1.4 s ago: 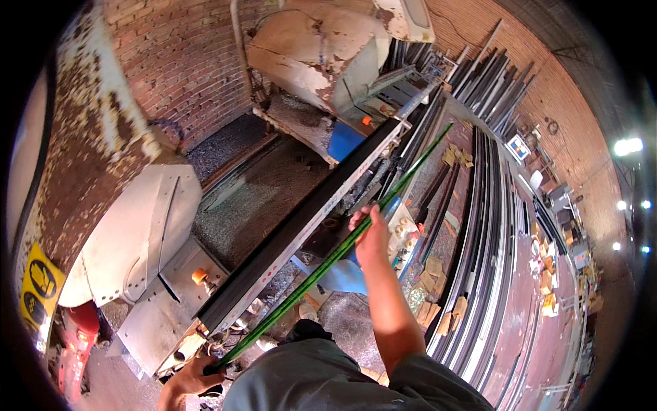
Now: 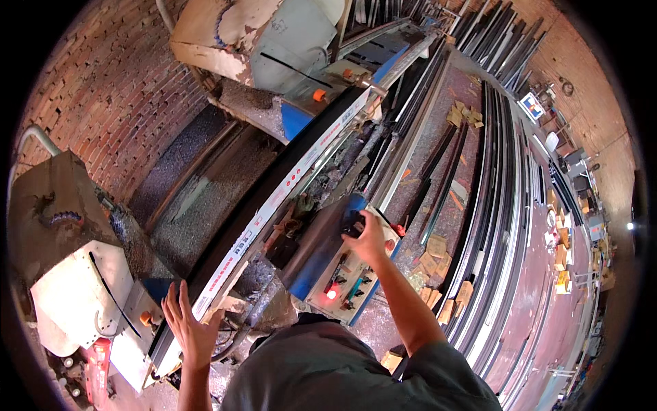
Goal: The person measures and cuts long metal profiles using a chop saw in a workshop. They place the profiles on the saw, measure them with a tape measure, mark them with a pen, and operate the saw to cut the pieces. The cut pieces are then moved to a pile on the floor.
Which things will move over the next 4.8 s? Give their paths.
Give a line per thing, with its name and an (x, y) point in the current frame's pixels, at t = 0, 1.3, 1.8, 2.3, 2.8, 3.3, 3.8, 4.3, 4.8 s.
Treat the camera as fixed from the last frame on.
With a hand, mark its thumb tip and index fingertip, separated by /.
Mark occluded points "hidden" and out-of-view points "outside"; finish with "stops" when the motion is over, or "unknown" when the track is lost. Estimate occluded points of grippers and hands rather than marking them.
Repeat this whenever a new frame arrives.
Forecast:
black metal profile with white printed film: (257, 214) (245, 234) (245, 234) (245, 234) (245, 234) (245, 234) (245, 234) (246, 211) (266, 205)
black marker pen: hidden (236, 306) (214, 251) (227, 250) (238, 240) (226, 276) (260, 304) (338, 263) hidden
left hand: (213, 315)/(184, 285) (224, 335)/(230, 341) (158, 321)/(160, 327) (160, 320)/(161, 326) (159, 320)/(160, 325) (187, 325)/(177, 322) (235, 330)/(234, 328) (221, 296)/(193, 265) (205, 283)/(198, 270)
right hand: (344, 237)/(361, 214) (227, 302)/(228, 307) (206, 261)/(206, 258) (215, 253)/(214, 252) (225, 248)/(224, 246) (215, 285)/(214, 281) (252, 318)/(248, 311) (326, 264)/(336, 281) (334, 263)/(346, 271)

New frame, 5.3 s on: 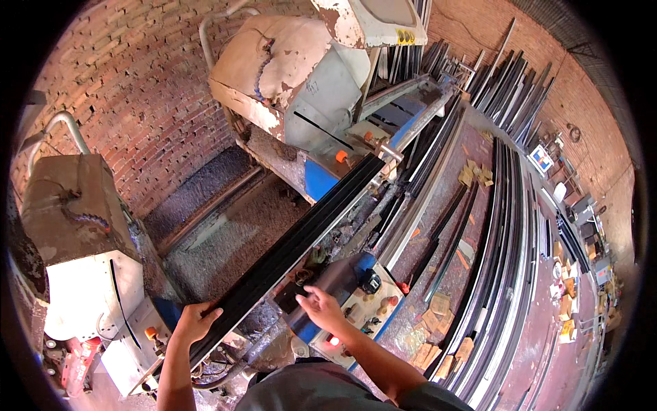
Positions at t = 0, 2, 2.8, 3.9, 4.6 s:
black metal profile with white printed film: (285, 250) (224, 307) stops
teal pen: hidden hidden (198, 373) hidden (139, 397)
right hand: (300, 299)/(306, 291) (368, 318)/(368, 307) (168, 359)/(156, 322) unknown

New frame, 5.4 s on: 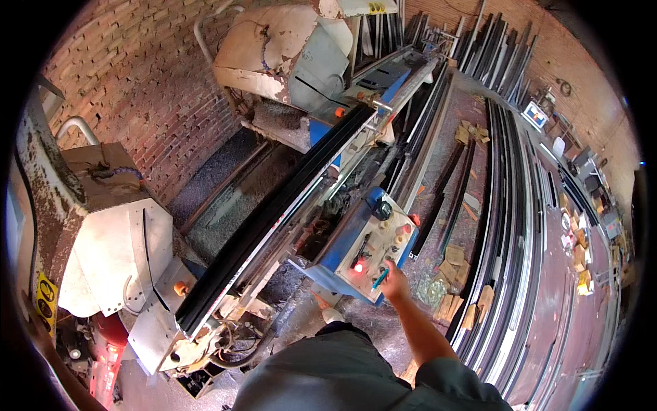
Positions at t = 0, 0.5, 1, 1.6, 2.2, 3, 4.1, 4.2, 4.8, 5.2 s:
black metal profile with white printed film: (275, 206) (275, 206) (237, 258) outside outside outside outside outside (555, 371) (576, 332)
right hand: (384, 276)/(386, 261) (337, 211)/(335, 187) (287, 182)/(292, 167) (250, 367)/(251, 347) outside outside outside outside (543, 396)/(537, 403) (566, 363)/(564, 367)

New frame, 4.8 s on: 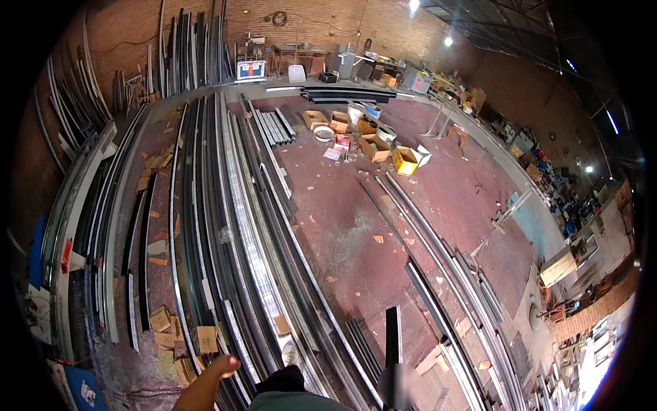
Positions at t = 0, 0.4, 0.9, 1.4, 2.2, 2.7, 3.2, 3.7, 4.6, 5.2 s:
black metal profile with white printed film: (393, 354) (385, 269) (358, 185) (358, 136) (337, 88) (312, 78) (299, 99) (294, 121) (291, 129) (288, 125)
left hand: (243, 364)/(236, 366) (291, 257)/(288, 257) (338, 192)/(339, 175) (313, 158)/(309, 152) (316, 110)/(308, 109) (310, 101)/(303, 98) (305, 122)/(298, 123) (306, 127)/(303, 131) (304, 127)/(301, 131) (314, 130)/(310, 134)
right hand: (390, 410)/outside (398, 342)/(407, 342) (388, 219)/(389, 213) (378, 155)/(374, 147) (345, 99)/(343, 92) (307, 93)/(311, 95) (299, 110)/(303, 111) (293, 130)/(296, 130) (291, 135)/(292, 135) (324, 139)/(325, 142)

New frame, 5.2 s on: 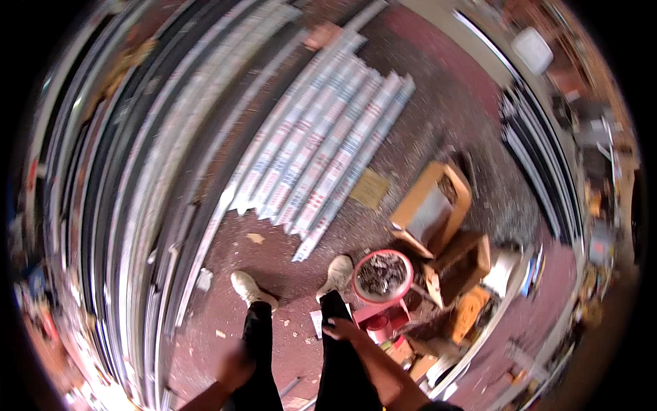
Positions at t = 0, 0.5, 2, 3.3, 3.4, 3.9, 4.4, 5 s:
left hand: (252, 363)/(244, 353) (242, 405)/(241, 396) outside outside outside unknown
right hand: (323, 329)/(328, 321) (381, 334)/(383, 325) (125, 356)/(125, 347) (92, 352)/(93, 346) (100, 349)/(101, 341) (53, 318)/(53, 314) (72, 336)/(73, 330) (71, 339)/(72, 333)

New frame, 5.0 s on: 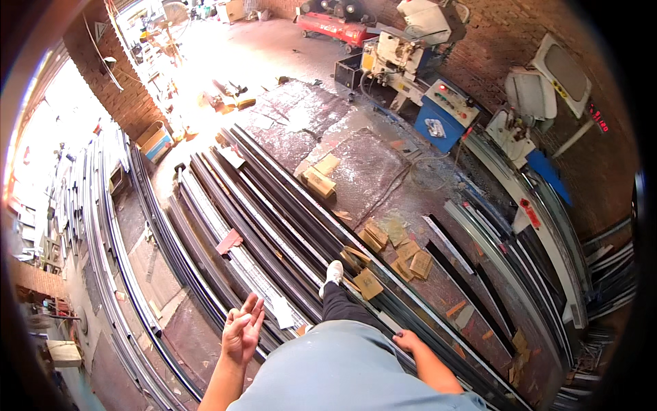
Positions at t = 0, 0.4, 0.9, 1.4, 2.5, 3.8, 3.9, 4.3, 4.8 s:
left hand: (251, 318)/(239, 320) (246, 245)/(238, 250) (244, 179)/(258, 166) (258, 102)/(277, 100) (306, 56)/(320, 61) (346, 28)/(355, 33) (347, 27)/(356, 32) unknown
right hand: (393, 338)/(396, 335) (373, 228)/(376, 225) (384, 256)/(388, 257) (363, 220)/(368, 222) (389, 137)/(392, 141) (402, 107)/(404, 106) (402, 104)/(405, 103) (405, 85)/(410, 84) (409, 135)/(410, 138)

